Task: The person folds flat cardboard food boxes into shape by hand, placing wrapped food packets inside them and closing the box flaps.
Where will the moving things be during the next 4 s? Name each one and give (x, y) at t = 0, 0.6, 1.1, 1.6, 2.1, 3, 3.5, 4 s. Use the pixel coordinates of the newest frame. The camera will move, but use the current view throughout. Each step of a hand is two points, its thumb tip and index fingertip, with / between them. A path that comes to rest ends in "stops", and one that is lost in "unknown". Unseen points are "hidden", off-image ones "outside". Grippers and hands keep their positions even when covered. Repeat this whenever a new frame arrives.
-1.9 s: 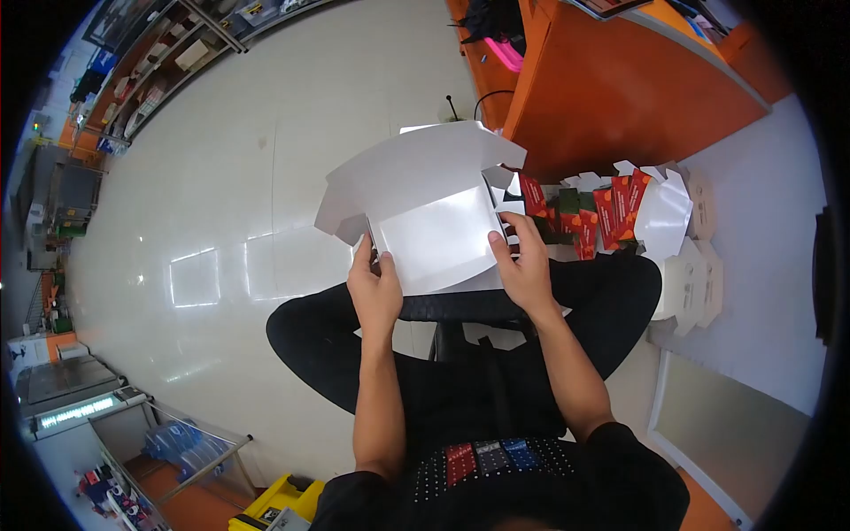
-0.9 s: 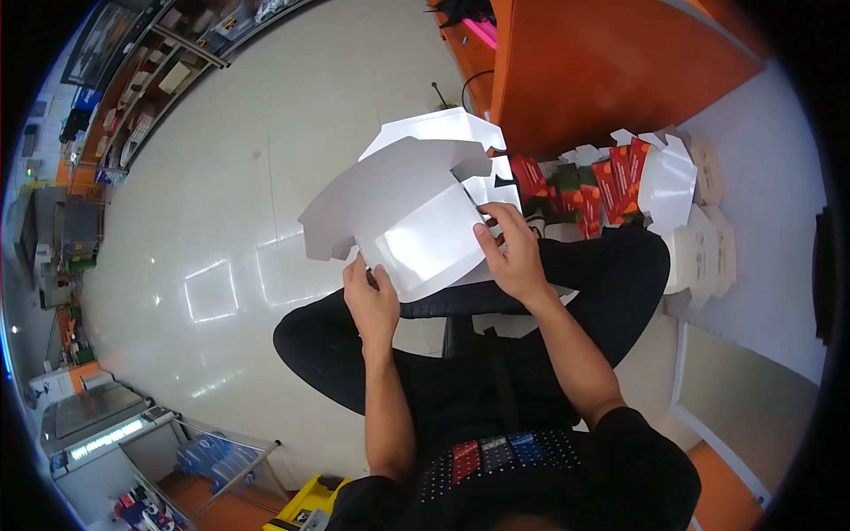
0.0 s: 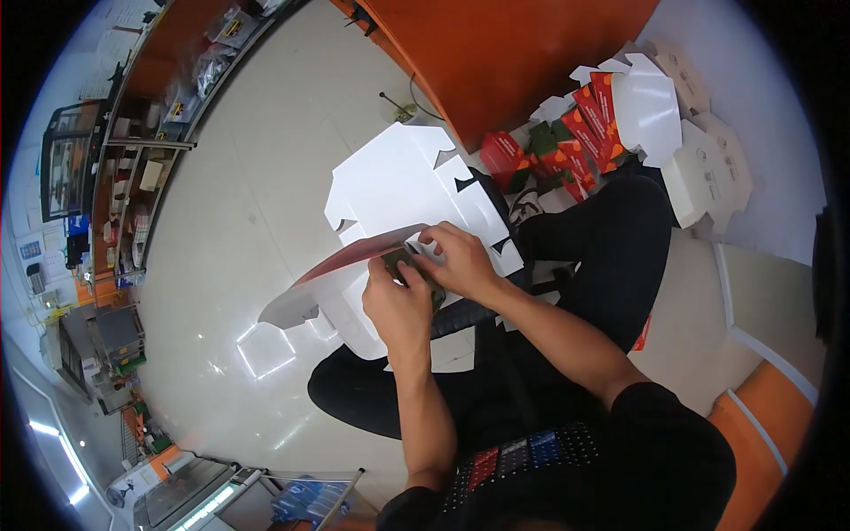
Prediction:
stack of nested cardboard food boxes: (353, 292) (343, 294) (349, 297) (360, 295) (359, 295) (365, 298) (368, 301) (379, 297)
left hand: (402, 264)/(393, 263) (398, 273)/(390, 275) (426, 283)/(392, 258) (432, 316)/(428, 305) (430, 312)/(429, 305) (342, 333)/(322, 332) (340, 336)/(328, 325) (349, 332)/(338, 325)
right hand: (417, 259)/(424, 242) (411, 265)/(407, 255) (417, 269)/(411, 263) (445, 297)/(438, 291) (447, 300)/(439, 293) (426, 290)/(437, 286) (433, 296)/(440, 287) (435, 276)/(439, 269)

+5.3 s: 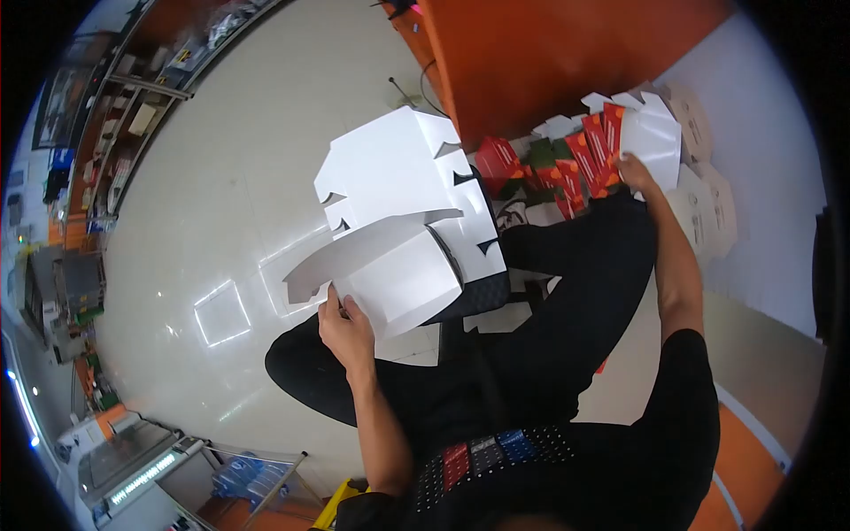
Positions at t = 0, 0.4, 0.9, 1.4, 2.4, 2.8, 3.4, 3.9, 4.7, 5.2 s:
stack of nested cardboard food boxes: (385, 272) (386, 268) (388, 276) (381, 274) (358, 282) (394, 263) (385, 270) (383, 274) (374, 279) (367, 286)
red and green food box, white inside: (643, 138) (636, 126) (667, 98) (361, 276) (347, 280) (380, 272) (377, 278) (376, 278) (362, 280) (357, 288)
left hand: (348, 301)/(331, 284) (342, 299)/(335, 282) (340, 308)/(327, 294) (349, 313)/(335, 295) (390, 300)/(406, 271) (400, 275)/(421, 260) (385, 280)/(408, 262) (399, 274)/(415, 265) (420, 322)/(418, 304) (403, 332)/(405, 324)
right hand: (610, 156)/(622, 152) (668, 139)/(660, 136) (665, 216)/(656, 203) (457, 313)/(441, 307) (444, 325)/(434, 318) (432, 244)/(437, 236) (416, 252)/(422, 243) (419, 247)/(422, 244) (429, 295)/(425, 287) (419, 301)/(414, 296)

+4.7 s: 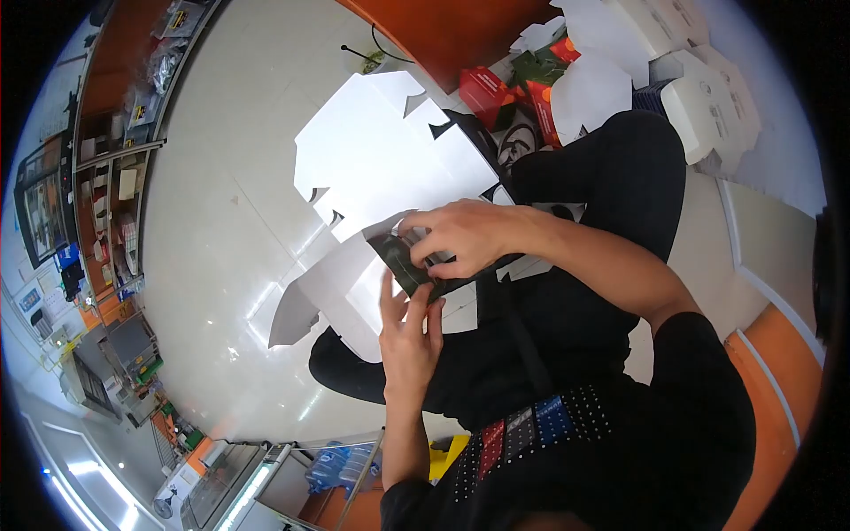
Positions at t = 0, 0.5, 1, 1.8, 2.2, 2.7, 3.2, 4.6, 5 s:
stack of nested cardboard food boxes: (375, 272) (370, 281) (363, 285) (363, 290) (366, 298) (362, 298) (377, 290) (410, 255) (405, 253)
red and green food box, white inside: (356, 285) (355, 292) (347, 296) (354, 297) (357, 305) (355, 306) (374, 292) (403, 256) (400, 253)
left hand: (437, 301)/(428, 285) (422, 316)/(420, 310) (415, 319)/(417, 309) (422, 313)/(425, 298) (437, 302)/(429, 288) (360, 337)/(328, 338) (351, 325)/(333, 317) (354, 295)/(352, 278) (352, 293)/(355, 275)
right hand: (438, 272)/(431, 263) (430, 279)/(424, 275) (430, 289)/(426, 283) (438, 289)/(441, 280) (429, 281)/(410, 263) (405, 282)/(411, 271) (414, 262)/(427, 249) (536, 93)/(554, 93) (529, 69)/(535, 79)

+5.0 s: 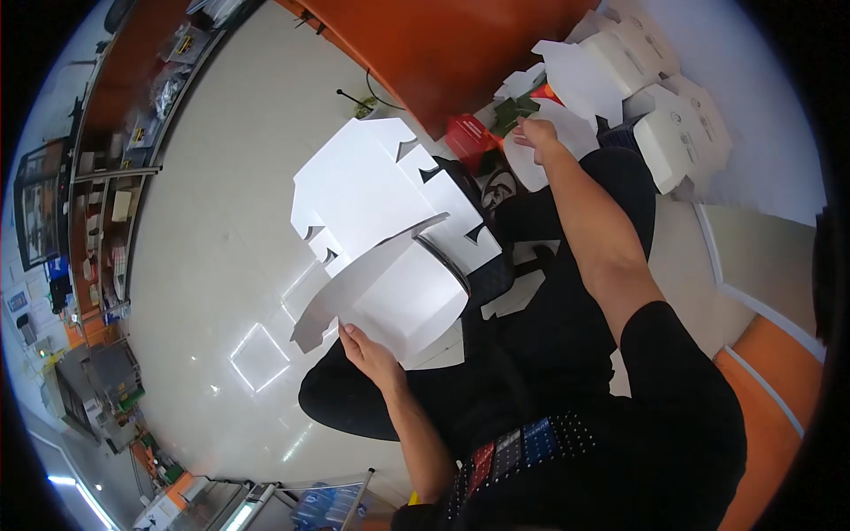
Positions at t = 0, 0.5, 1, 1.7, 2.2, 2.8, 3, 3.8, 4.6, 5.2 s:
stack of nested cardboard food boxes: (396, 289) (395, 280) (392, 288) (400, 274) (386, 302) (367, 304) (399, 285) (396, 285) (404, 291) (397, 296)
red and green food box, white inside: (547, 143) (491, 150) (506, 53) (393, 273) (374, 302) (357, 309) (384, 300) (385, 292) (379, 300) (383, 302)
left hand: (346, 326)/(348, 310) (346, 319)/(346, 302) (346, 317)/(354, 302) (356, 319)/(351, 301) (354, 334)/(346, 318) (414, 286)/(430, 255) (411, 286)/(427, 264) (408, 281)/(425, 265) (446, 327)/(457, 307) (433, 333)/(442, 313)
right hand: (511, 115)/(517, 124) (468, 133)/(482, 130) (459, 45)/(465, 50) (339, 355)/(367, 330) (441, 271)/(434, 244) (448, 263)/(440, 254) (440, 256)/(437, 243) (427, 254)/(429, 248) (460, 295)/(449, 291) (466, 310)/(461, 308)

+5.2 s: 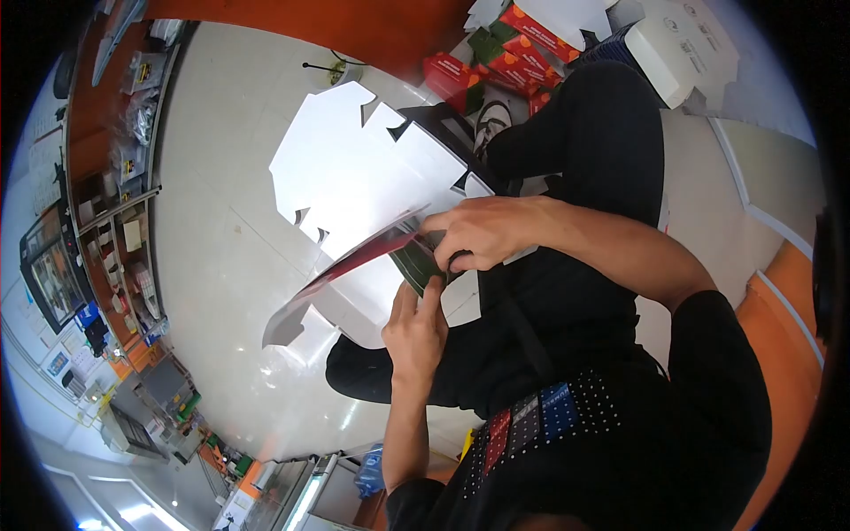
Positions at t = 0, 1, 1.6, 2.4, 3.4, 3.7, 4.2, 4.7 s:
stack of nested cardboard food boxes: (385, 268) (364, 284) (365, 281) (388, 288) (385, 319) (357, 315) (362, 289) (395, 246)
red and green food box, white inside: (369, 279) (360, 286) (362, 284) (381, 292) hidden hidden hidden hidden
red and green food box, white inside: (558, 20) (558, 20) (558, 20) (560, 17) (377, 301) (346, 292) (336, 297) (365, 299)
left hand: (432, 299)/(436, 277) (353, 326)/(338, 326) (352, 327)/(334, 323) (357, 323)/(336, 319) (371, 357)/(346, 342) (349, 351)/(328, 341) (375, 327)/(360, 305) (383, 310)/(392, 287)
right hand: (460, 271)/(454, 269) (426, 262)/(432, 252) (418, 249)/(420, 240) (558, 66)/(564, 56) (491, 337)/(491, 332) (447, 325)/(445, 321) (439, 320)/(427, 314) (399, 253)/(395, 229)

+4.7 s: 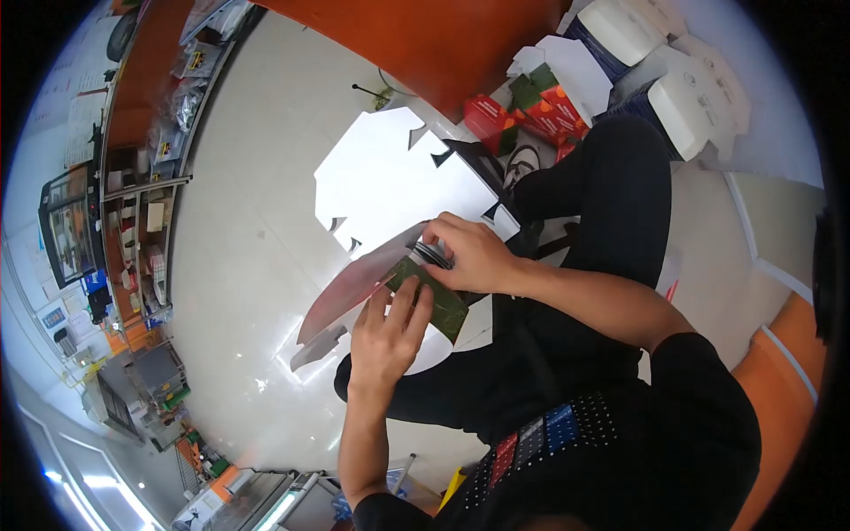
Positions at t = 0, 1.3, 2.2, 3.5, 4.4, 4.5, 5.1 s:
red and green food box, white inside: (392, 303) (413, 285) (410, 272) (407, 273) (395, 295) (390, 296) (381, 299)
left hand: (410, 312)/(423, 290) (415, 305)/(425, 282) (442, 340)/(456, 307) (444, 342)/(458, 309) (446, 327)/(448, 311) (441, 329)/(441, 313) (434, 323)/(435, 308)
right hand: (431, 264)/(431, 242) (432, 267)/(438, 262) (434, 270)/(443, 263) (433, 271)/(434, 261) (457, 304)/(450, 277) (455, 300)/(450, 276) (448, 292)/(441, 270)

